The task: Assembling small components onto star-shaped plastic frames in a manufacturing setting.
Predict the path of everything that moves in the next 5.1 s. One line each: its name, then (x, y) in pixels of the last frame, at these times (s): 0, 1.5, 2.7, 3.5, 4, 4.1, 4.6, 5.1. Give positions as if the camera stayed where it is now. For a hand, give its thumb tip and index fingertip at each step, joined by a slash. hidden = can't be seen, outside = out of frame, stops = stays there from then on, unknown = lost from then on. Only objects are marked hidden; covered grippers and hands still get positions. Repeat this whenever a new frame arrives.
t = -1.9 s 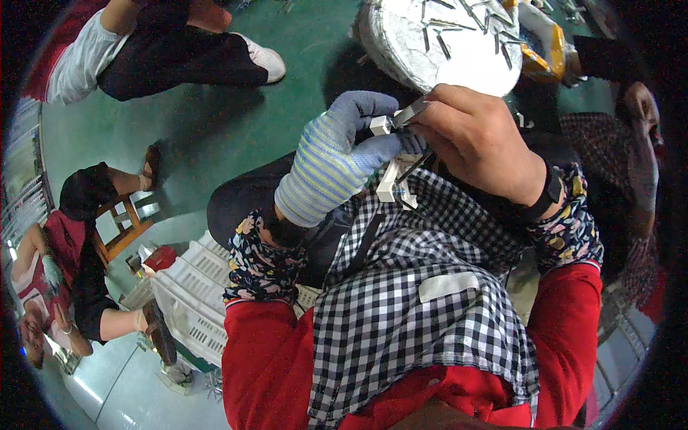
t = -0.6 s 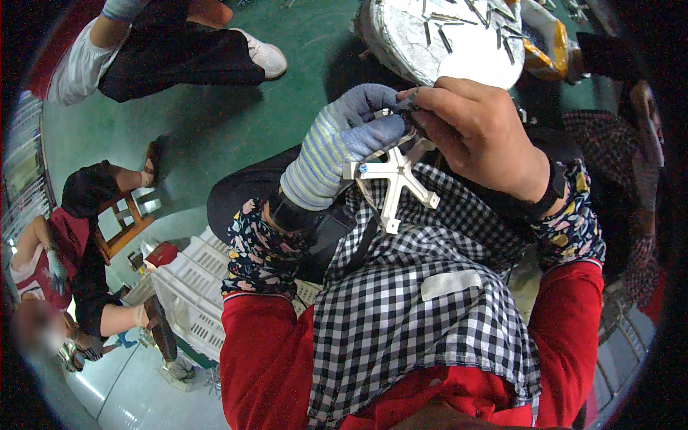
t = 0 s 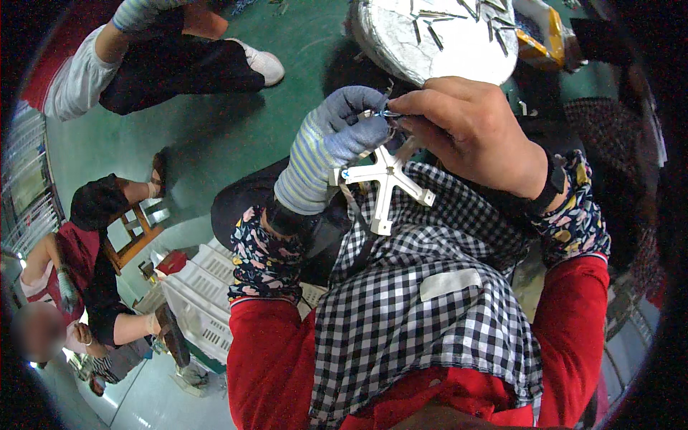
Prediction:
white star-shaped plastic frame: (388, 170) (386, 165) (386, 167) (384, 169) (400, 184) (405, 187) (382, 164) (400, 162)
V-shaped metal spring clip: (387, 102) (397, 113) (390, 104) (402, 108) hidden hidden hidden (394, 100)
left hand: (379, 119)/(379, 101) (390, 135)/(386, 106) (387, 134)/(384, 111) (400, 135)/(392, 112) (410, 138)/(408, 120) (419, 137)/(416, 121) (395, 122)/(382, 105) (391, 120)/(396, 119)
right hand: (417, 129)/(407, 112) (422, 131)/(421, 117) (421, 133)/(419, 125) (407, 125)/(418, 131) (444, 127)/(417, 109) (449, 125)/(426, 113) (406, 108)/(409, 108) (409, 106)/(403, 99)

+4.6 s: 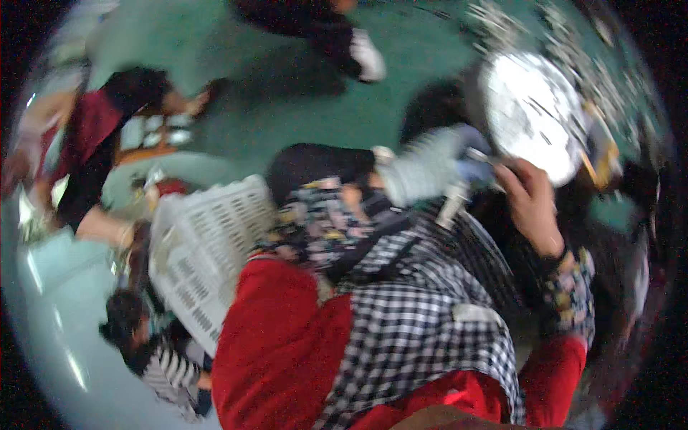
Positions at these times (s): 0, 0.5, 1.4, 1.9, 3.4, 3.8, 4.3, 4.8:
white star-shaped plastic frame: (456, 199) (478, 205) (472, 200) (464, 202) (472, 180) (468, 193) (455, 211) (453, 213)
V-shaped metal spring clip: hidden (498, 158) (503, 158) (502, 176) (490, 179) (479, 212) (482, 217) (482, 193)
small metal screwdriver bit: hidden hidden (506, 167) hidden (493, 191) (482, 200) (479, 199) hidden
left hand: (487, 174)/(479, 155) (495, 172)/(487, 172) (488, 168)/(488, 166) (486, 183)/(487, 173) (476, 195)/(483, 173) (472, 204)/(478, 184) (467, 206)/(470, 188) (477, 199)/(471, 189)
right hand: (500, 169)/(497, 169) (508, 170)/(502, 161) (517, 182)/(521, 171) (512, 195)/(518, 187) (499, 203)/(496, 200) (493, 217)/(494, 201) (487, 215)/(486, 209) (491, 203)/(500, 193)

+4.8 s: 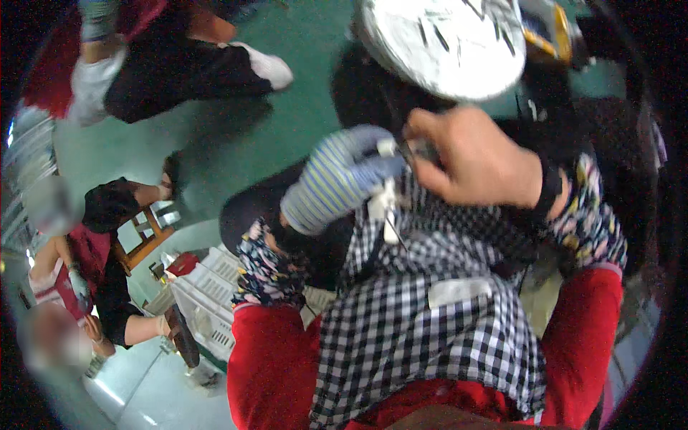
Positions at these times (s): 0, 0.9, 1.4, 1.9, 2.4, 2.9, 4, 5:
white star-shaped plastic frame: (387, 193) (396, 201) (390, 184) (387, 187) (393, 188) (385, 197) (388, 170) (372, 165)
V-shaped metal spring clip: (409, 154) (419, 143) (421, 153) (400, 122) (405, 147) hidden (410, 152) (349, 102)
small metal screwdriver bit: hidden hidden hidden (408, 137) (403, 139) (400, 146) (406, 165) (441, 99)
left hand: (403, 165)/(397, 155) (408, 152)/(407, 152) (401, 169)/(391, 148) (398, 156)/(395, 149) (399, 156)/(403, 152) (394, 166)/(394, 150) (383, 175)/(390, 145) (321, 123)/(371, 129)
right hand: (420, 161)/(428, 143) (445, 145)/(432, 134) (430, 157)/(421, 151) (419, 147)/(420, 137) (429, 150)/(421, 130) (426, 159)/(421, 139) (412, 168)/(418, 185) (417, 117)/(405, 106)

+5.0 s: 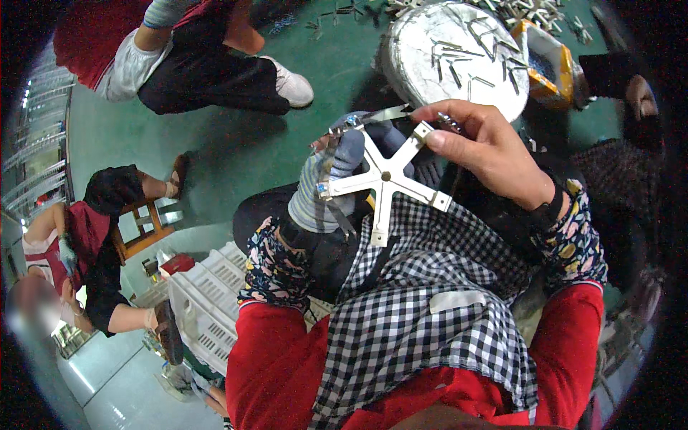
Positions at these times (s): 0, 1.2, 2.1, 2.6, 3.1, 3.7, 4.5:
white star-shaped plastic frame: (386, 175) (393, 186) (394, 187) (398, 184) (398, 185) (399, 186) (402, 181)
V-shaped metal spring clip: (371, 118) (343, 147) (347, 142) (351, 141) (352, 142) (356, 142) (364, 189)
V-shaped metal spring clip: (473, 80) (473, 80) (473, 80) (473, 80) (473, 80) (454, 69) (404, 134)
left hand: (346, 133)/(387, 145) (393, 158)/(409, 143) (403, 161)/(415, 143) (406, 160)/(411, 140) (408, 160)/(419, 142) (409, 164)/(422, 145) (414, 162)/(414, 128)
right hand: (429, 135)/(419, 126) (489, 58)/(477, 51) (481, 79)/(477, 73) (475, 82)/(468, 78) (475, 80)/(471, 78) (479, 81)/(476, 77) (436, 141)/(433, 136)

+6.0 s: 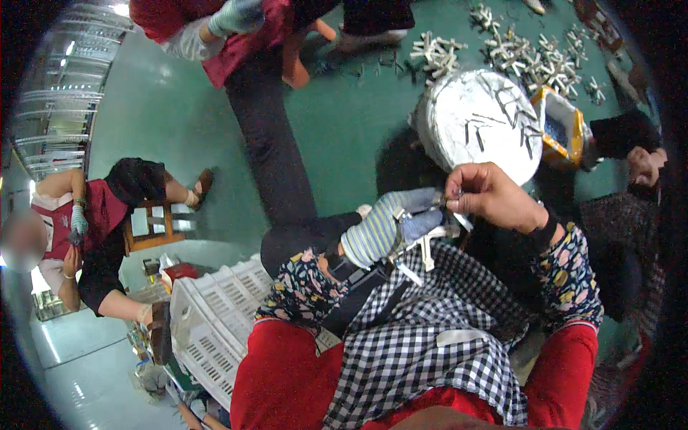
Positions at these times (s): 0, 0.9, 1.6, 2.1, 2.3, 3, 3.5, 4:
white star-shaped plastic frame: (423, 239) (427, 236) (437, 239) (435, 240) (430, 241) stops
V-shaped metal spring clip: hidden (393, 223) (411, 238) (415, 259) (416, 263) (406, 263) (403, 259) (404, 257)
V-shaped metal spring clip: (456, 215) (458, 207) (457, 203) (458, 210) (455, 214) (453, 207) (448, 194) (450, 193)
small metal screwdriver bit: (456, 193) (462, 186) (466, 186) (466, 188) (462, 190) (459, 177) (451, 192) (451, 192)
left hand: (444, 215)/(454, 209) (440, 214)/(450, 202) (433, 261)/(449, 196) (441, 208)/(449, 193) (442, 207)/(446, 200) (437, 204)/(445, 196) (432, 201)/(441, 190) (429, 196)/(437, 189)
right hand: (450, 207)/(449, 202) (451, 202)/(448, 190) (455, 205)/(450, 197) (455, 208)/(449, 196) (454, 213)/(450, 195) (464, 196)/(454, 173) (464, 200)/(459, 187) (461, 199)/(462, 188)

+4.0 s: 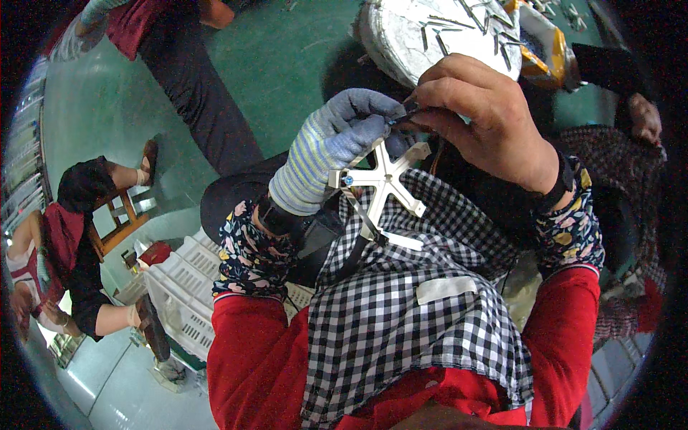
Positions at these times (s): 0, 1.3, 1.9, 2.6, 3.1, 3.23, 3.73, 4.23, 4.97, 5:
white star-shaped plastic frame: (385, 177) (374, 174) (371, 174) (376, 174) (373, 156) (370, 162) (376, 172) stops
V-shaped metal spring clip: (356, 204) (393, 206) (373, 175) (351, 145) (356, 141) (357, 140) (363, 137) (373, 190) (369, 184) (364, 160)
V-shaped metal spring clip: (404, 116) (399, 104) (398, 128) (398, 112) (404, 130) (405, 127) (395, 105) (402, 114) (391, 125) (392, 105)
small metal screwdriver bit: (410, 112) (406, 123) (394, 137) hidden hidden hidden (393, 124) (398, 133) (398, 124) (396, 125)
left hand: (378, 120)/(389, 109) (384, 138)/(389, 99) (377, 144)/(386, 104) (380, 131)/(386, 126) (383, 145)/(375, 121) (377, 148)/(373, 121) (379, 127)/(384, 124) (387, 139)/(384, 128) (386, 131)/(386, 132) (385, 131)/(387, 132)
right hand: (424, 121)/(425, 106) (416, 135)/(418, 118) (400, 129)/(407, 154) (415, 138)/(416, 118) (404, 146)/(407, 152) (403, 142)/(407, 156) (423, 131)/(416, 115) (418, 148)/(417, 136) (413, 133)/(415, 121) (416, 134)/(417, 119)

